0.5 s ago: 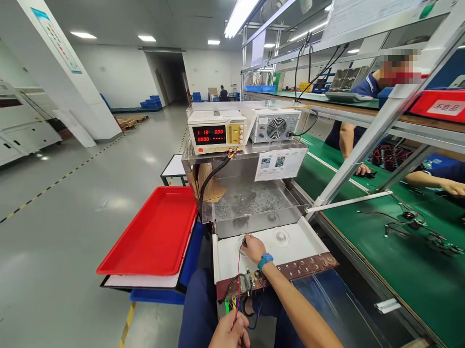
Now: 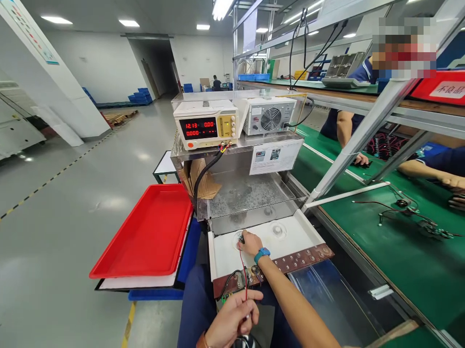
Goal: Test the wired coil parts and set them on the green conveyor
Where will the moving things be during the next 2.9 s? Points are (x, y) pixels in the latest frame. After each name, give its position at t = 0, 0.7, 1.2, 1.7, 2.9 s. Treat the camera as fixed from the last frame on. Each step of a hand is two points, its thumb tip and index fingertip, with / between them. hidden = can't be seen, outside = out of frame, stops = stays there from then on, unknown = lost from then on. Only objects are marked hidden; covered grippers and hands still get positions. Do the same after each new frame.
left hand: (256, 297)/(262, 297) (255, 254)/(255, 255) (256, 256)/(255, 259) stops

